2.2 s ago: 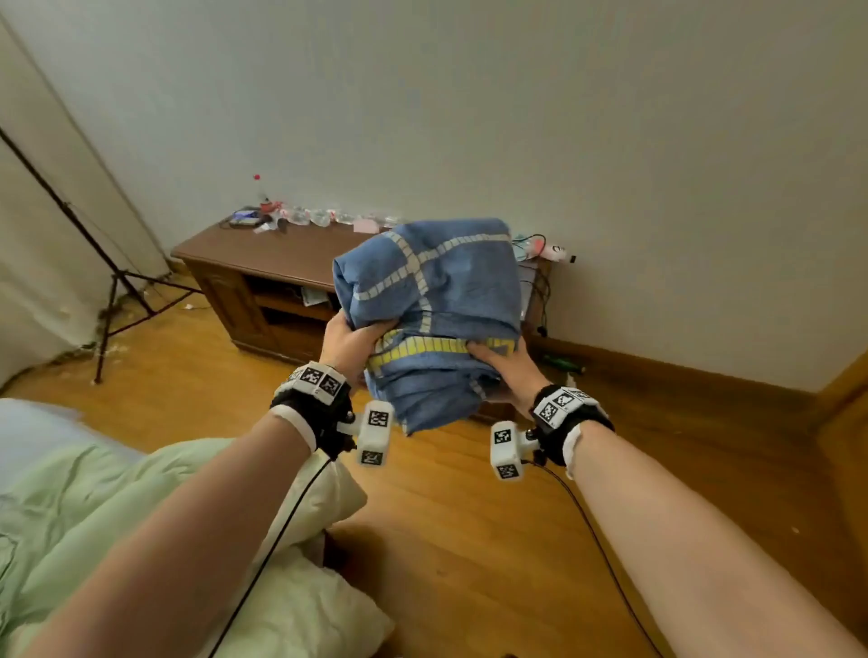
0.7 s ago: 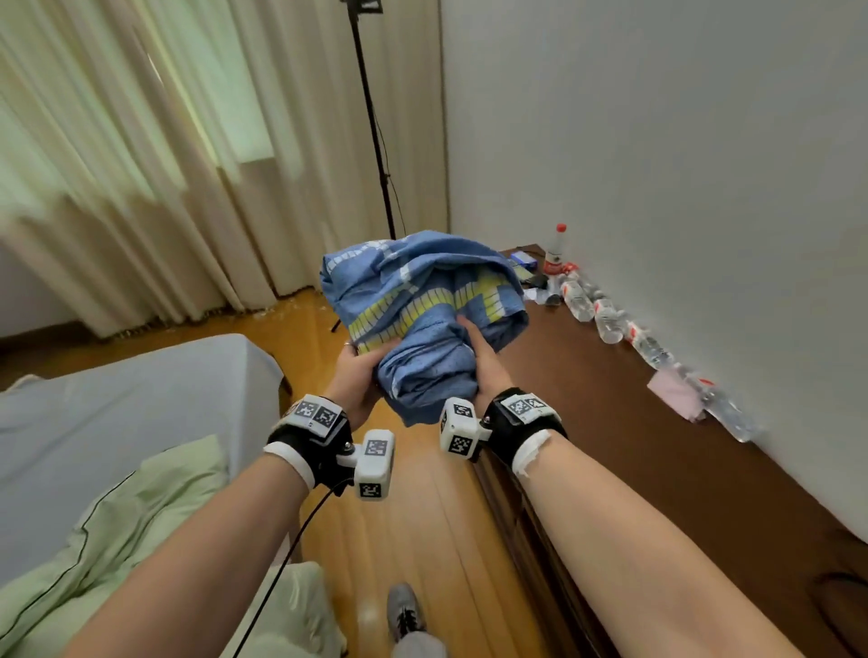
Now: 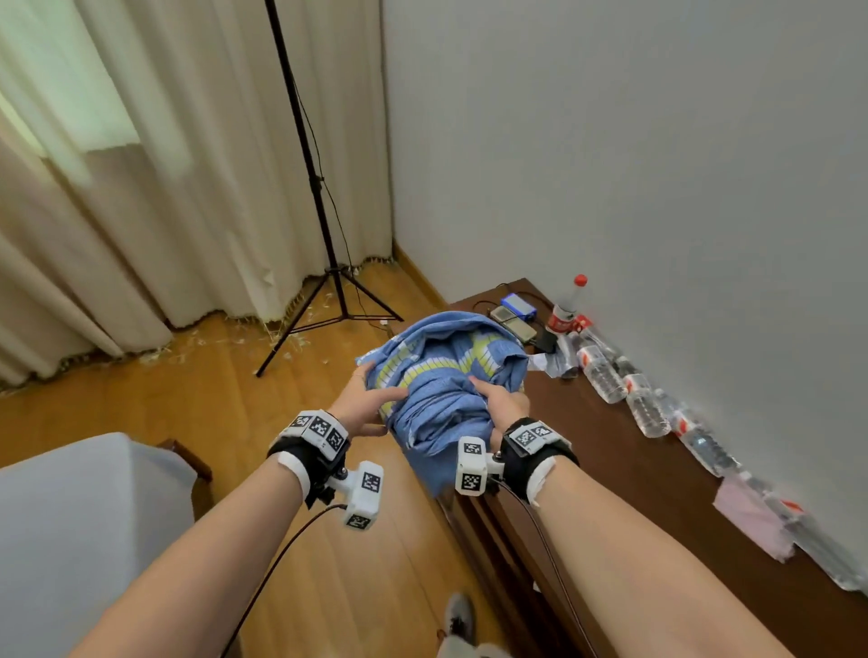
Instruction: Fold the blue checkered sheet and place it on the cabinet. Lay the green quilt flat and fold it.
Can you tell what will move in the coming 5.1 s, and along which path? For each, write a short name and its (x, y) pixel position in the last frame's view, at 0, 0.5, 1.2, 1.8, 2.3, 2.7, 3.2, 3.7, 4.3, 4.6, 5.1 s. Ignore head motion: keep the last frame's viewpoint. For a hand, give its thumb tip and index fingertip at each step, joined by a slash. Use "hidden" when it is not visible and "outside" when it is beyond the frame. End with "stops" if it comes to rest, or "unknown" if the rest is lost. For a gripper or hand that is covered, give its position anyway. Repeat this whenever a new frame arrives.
blue checkered sheet: (445, 383) (485, 261) (461, 274) (466, 316) (470, 318) (460, 298) (430, 289) hidden hidden hidden hidden
left hand: (410, 391)/(379, 363) (445, 236)/(431, 236) (469, 282)/(474, 282) (438, 332)/(475, 316) (477, 323)/(489, 329) (450, 325)/(487, 319) (461, 368)/(478, 384) (252, 651)/outside outside outside unknown
right hand: (465, 383)/(474, 389) (482, 274)/(500, 253) (430, 312)/(433, 316) (450, 357)/(485, 332) (440, 341)/(482, 340) (451, 336)/(476, 345) (438, 388)/(472, 416) outside outside outside unknown

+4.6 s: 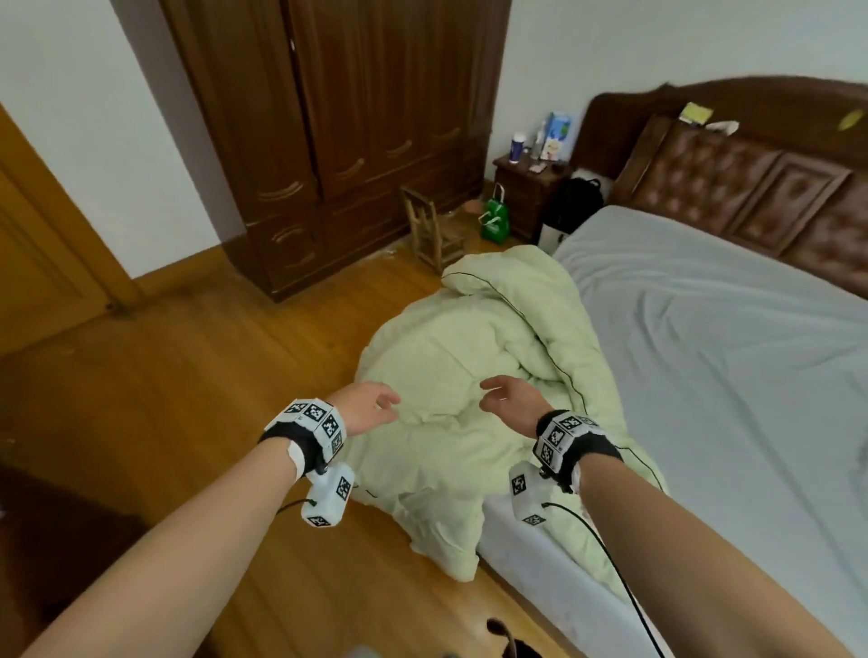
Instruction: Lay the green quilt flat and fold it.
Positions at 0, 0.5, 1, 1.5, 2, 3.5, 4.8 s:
light green quilt: (481, 373) (481, 373) (481, 373) (481, 373) (481, 373) (530, 274) (653, 221)
left hand: (398, 412)/(397, 399) (252, 308)/(258, 292) (204, 201)/(212, 197) (273, 134)/(278, 135) (420, 142)/(435, 145) (558, 168)/(576, 191) (747, 113)/(753, 120)
right hand: (481, 404)/(482, 388) (327, 318)/(333, 304) (263, 222)/(271, 221) (310, 155)/(315, 156) (426, 175)/(444, 178) (615, 153)/(609, 166) (758, 106)/(770, 111)

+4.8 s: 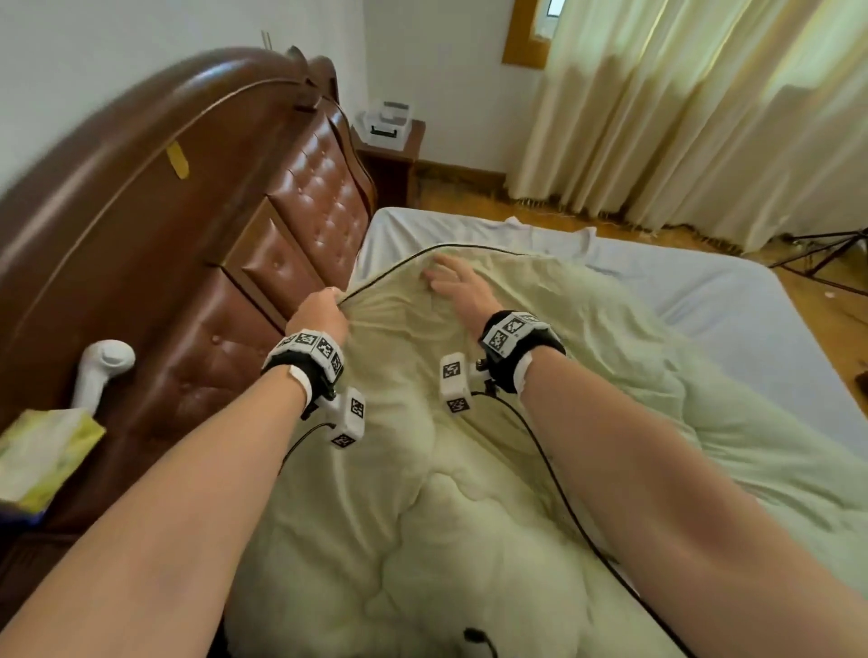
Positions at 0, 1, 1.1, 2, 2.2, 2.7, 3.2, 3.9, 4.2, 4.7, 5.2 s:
light green quilt: (522, 461) (542, 423) (542, 423) (542, 423) (542, 423) (542, 423) (542, 423) (542, 423) (542, 423) outside outside
left hand: (329, 311)/(343, 301) outside outside outside outside outside outside outside outside outside outside
right hand: (432, 285)/(432, 267) outside outside outside outside outside outside outside outside outside outside

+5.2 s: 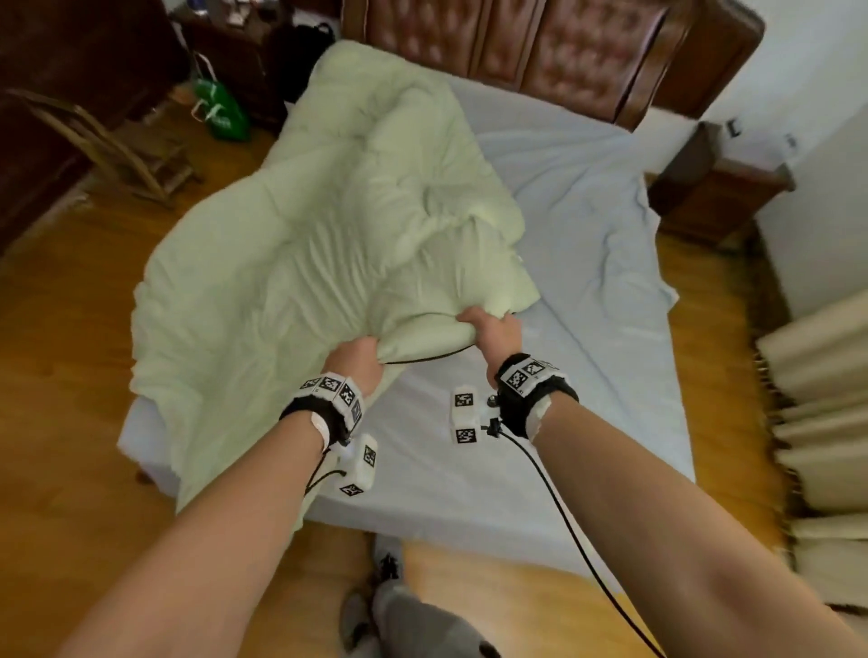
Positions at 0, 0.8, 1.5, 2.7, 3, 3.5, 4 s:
light green quilt: (346, 258) (486, 326) (574, 303) (633, 196) (647, 186) (650, 149) (647, 135)
left hand: (374, 360)/(376, 365) (766, 442)/(746, 435) (838, 345)/(813, 345) (796, 110)/(779, 118) (800, 85)/(782, 88) (754, 37)/(732, 28) (743, 13)/(734, 22)
right hand: (459, 316)/(472, 313) outside/(862, 322) outside/(860, 306) (810, 102)/(816, 78) (753, 139)/(733, 138) (755, 15)/(744, 8) (698, 52)/(686, 52)

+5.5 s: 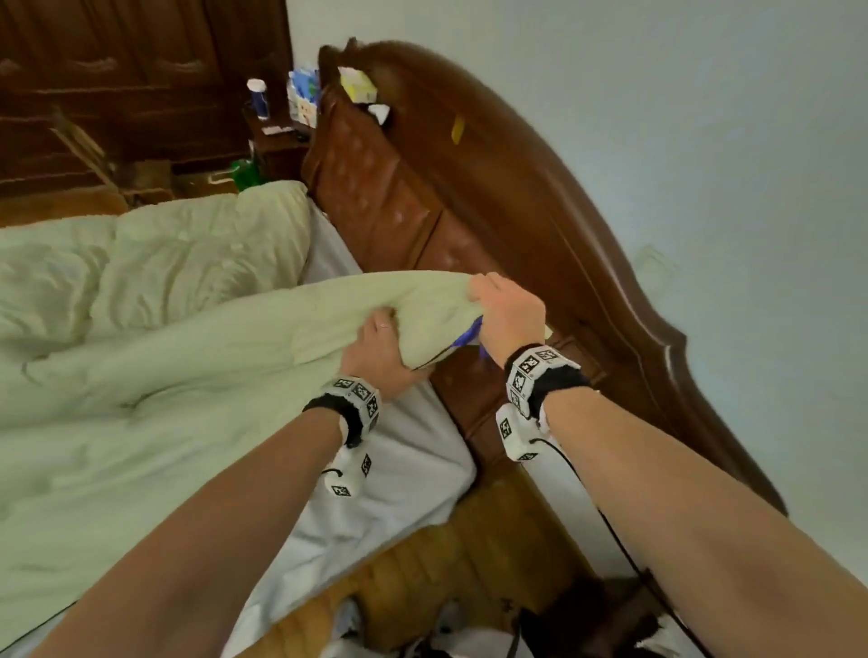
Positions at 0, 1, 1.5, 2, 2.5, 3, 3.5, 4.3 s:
light green quilt: (190, 353) (126, 500) (276, 475) (134, 508) (193, 352) (193, 352) (193, 352) outside
left hand: (436, 371)/(391, 316) (389, 541)/(371, 528) (552, 535)/(533, 512) (393, 546)/(379, 514) outside outside outside outside
right hand: (483, 316)/(471, 298) (431, 430)/(430, 446) (639, 478)/(654, 494) (464, 472)/(463, 473) outside outside outside outside

